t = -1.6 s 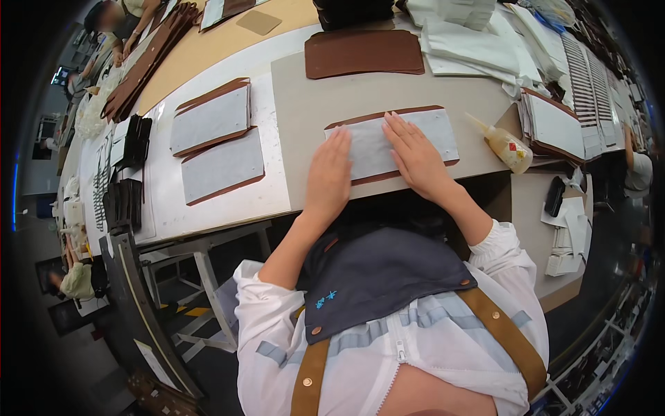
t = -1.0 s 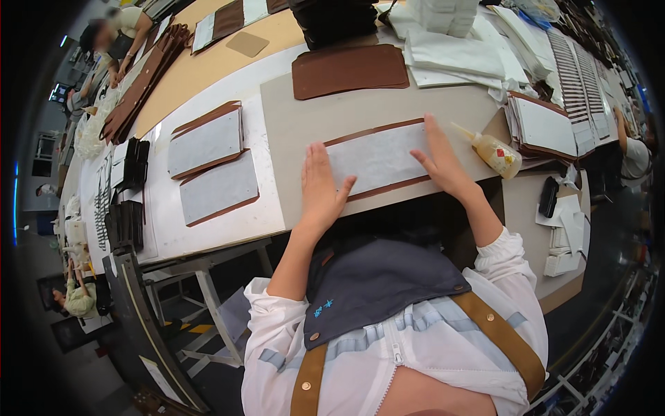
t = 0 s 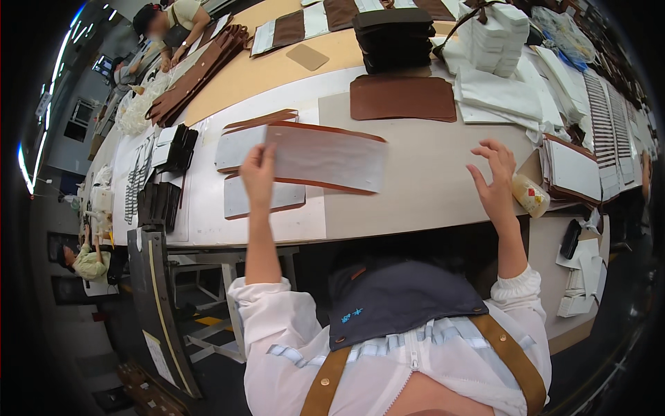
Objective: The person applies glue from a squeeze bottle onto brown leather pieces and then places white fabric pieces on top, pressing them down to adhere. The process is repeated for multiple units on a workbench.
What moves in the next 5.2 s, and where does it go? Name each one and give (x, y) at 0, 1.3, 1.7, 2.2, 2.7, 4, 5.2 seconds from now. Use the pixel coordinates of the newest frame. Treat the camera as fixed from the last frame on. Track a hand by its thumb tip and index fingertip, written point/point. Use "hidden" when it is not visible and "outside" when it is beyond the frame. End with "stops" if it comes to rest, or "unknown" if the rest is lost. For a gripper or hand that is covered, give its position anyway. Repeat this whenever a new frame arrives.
brown leather panel with white lining: (326, 157) (255, 143) stops
brown leather panel: (402, 99) (406, 94) (405, 107) (421, 171) (419, 179) stops
glue squeeze bottle: (529, 194) (524, 194) (522, 193) (535, 176) (512, 172) (504, 173) (413, 170)
left hand: (272, 147)/(274, 151) (385, 114)/(383, 111) (390, 129)/(387, 124) (409, 203)/(411, 192) (419, 237)/(417, 195) (333, 195)/(329, 198) (337, 197)/(333, 198)
right hand: (471, 166)/(477, 153) (528, 203)/(543, 191) (523, 205)/(539, 192) (541, 184)/(554, 172) (510, 174)/(532, 168) (500, 176)/(523, 168) (408, 180)/(430, 154)

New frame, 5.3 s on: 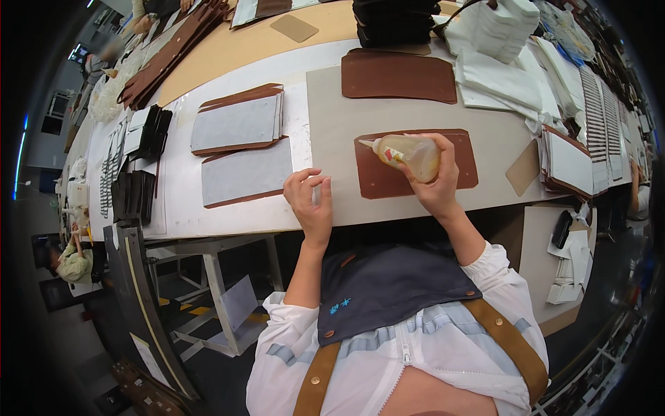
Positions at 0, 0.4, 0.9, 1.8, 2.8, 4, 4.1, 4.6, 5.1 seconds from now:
glue squeeze bottle: (407, 153) (384, 127) (379, 136) (501, 120) (551, 125) (557, 199) (548, 210) (533, 220) (497, 222)
left hand: (329, 180)/(324, 180) (329, 179)/(326, 180) (328, 179)/(325, 181) (326, 180)/(322, 181) (310, 183)/(311, 177) stops
right hand: (397, 165)/(423, 134) (416, 130)/(423, 93) (410, 136)/(412, 99) (532, 113)/(506, 101) (517, 117)/(521, 104) (546, 202)/(543, 189) (530, 213)/(540, 206) (502, 220)/(528, 219) (462, 229)/(498, 218)

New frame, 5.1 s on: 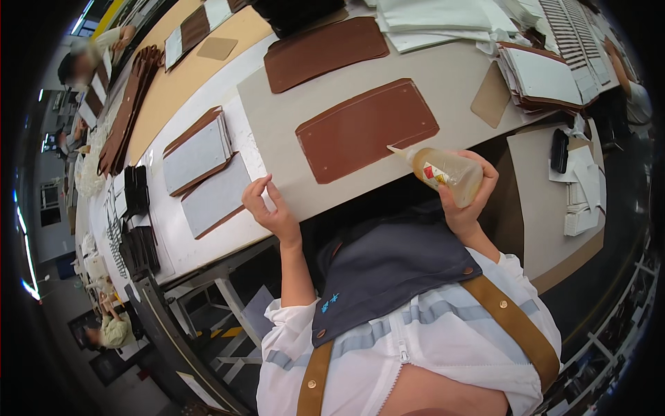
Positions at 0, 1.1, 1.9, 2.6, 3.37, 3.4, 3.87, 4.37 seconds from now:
white fabric piece: (434, 15) (434, 15) (440, 13) outside (393, 130) (389, 136) (337, 146) (370, 144)
glue squeeze bottle: (446, 173) (503, 106) stops
left hand: (270, 184)/(269, 178) (273, 185)/(272, 180) (272, 183)/(271, 178) (272, 181)/(271, 177) (375, 118)/(364, 107) (370, 121)/(361, 109) (254, 128)/(272, 131) (309, 165)/(292, 144)
right hand: (434, 184)/(472, 161) (524, 123)/(520, 114) (410, 30)/(407, 27) outside (394, 133)/(394, 100) (395, 145)/(390, 104) (419, 144)/(408, 134) (432, 108)/(424, 107)

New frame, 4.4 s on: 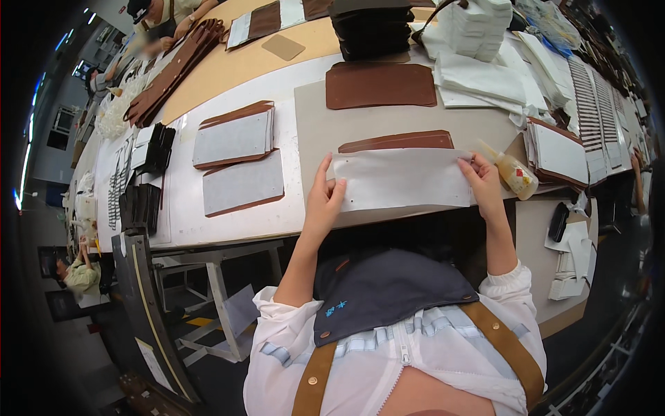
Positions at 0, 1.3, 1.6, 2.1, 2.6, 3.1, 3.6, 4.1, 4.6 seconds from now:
white fabric piece: (401, 179) (402, 164) stops
left hand: (343, 181)/(331, 158) (356, 175)/(347, 160) (356, 175)/(347, 160) (353, 176)/(344, 159) (351, 177)/(343, 159) (350, 176)/(341, 159) (381, 175)/(382, 154) (372, 181)/(350, 145) (376, 232)/(363, 190)
right hand: (461, 162)/(454, 159) (453, 138)/(449, 138) (452, 138)/(449, 137) (448, 148)/(449, 130) (448, 152)/(449, 145) (448, 153)/(450, 144) (404, 177)/(403, 146) (412, 180)/(426, 137) (412, 221)/(423, 173)

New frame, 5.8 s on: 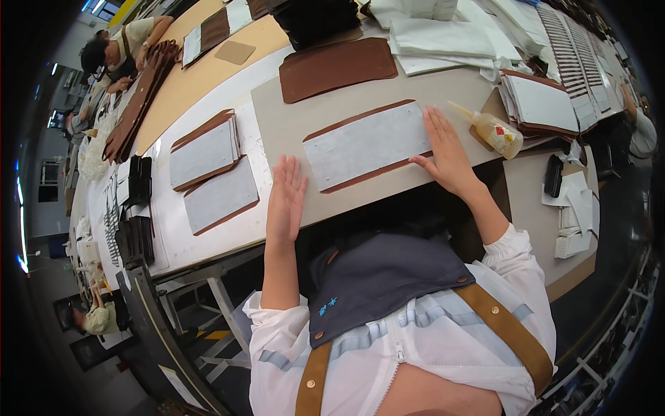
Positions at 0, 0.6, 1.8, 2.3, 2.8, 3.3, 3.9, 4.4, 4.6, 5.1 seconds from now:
brown leather panel: (368, 146) (367, 146) (206, 152) stops
white fabric piece: (368, 146) (367, 146) (206, 153) stops
brown leather panel: (338, 69) (338, 69) (338, 69) (339, 65) (348, 97) (372, 140) (372, 151) stops
brown leather panel: hidden hidden hidden hidden (336, 56) (339, 84) stops
glue squeeze bottle: (498, 135) (498, 135) (498, 135) (496, 134) (494, 134) (495, 121) (470, 124) (467, 125) (466, 125) (454, 127)
left hand: (275, 169)/(287, 157) (305, 146)/(305, 144) (320, 94)/(317, 76) (320, 88)/(317, 84) (340, 133)/(340, 126) (363, 177)/(366, 167) (377, 216)/(376, 172) (308, 183)/(305, 173) (289, 189)/(287, 189) (289, 190)/(289, 191)
right hand: (410, 158)/(427, 112) (405, 141)/(424, 102) (416, 139)/(425, 109) (510, 138)/(520, 124) (502, 144)/(515, 132) (509, 122)/(519, 109) (469, 121)/(493, 115) (466, 120)/(490, 115) (465, 121)/(490, 115) (449, 126)/(477, 114)

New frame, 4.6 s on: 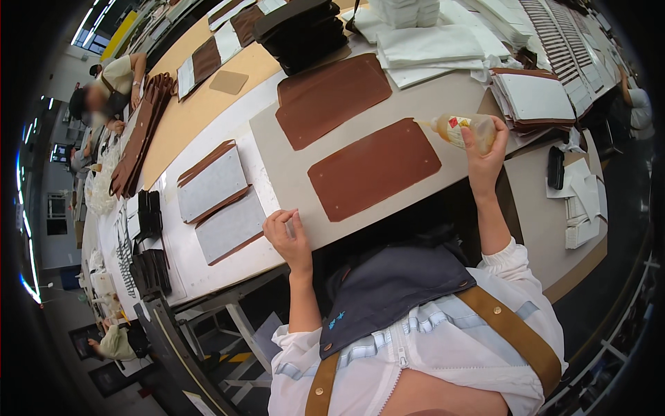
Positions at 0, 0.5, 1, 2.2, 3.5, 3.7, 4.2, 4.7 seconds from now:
glue squeeze bottle: (463, 131) (451, 135) (415, 150) (344, 136) (464, 85) (460, 86) (464, 97) (489, 127)
right hand: (462, 128)/(485, 118) (446, 136)/(473, 119) (407, 154)/(432, 128) (339, 144)/(340, 110) (475, 74)/(472, 63) (465, 77)/(467, 64) (467, 88)/(468, 71) (500, 113)/(495, 99)

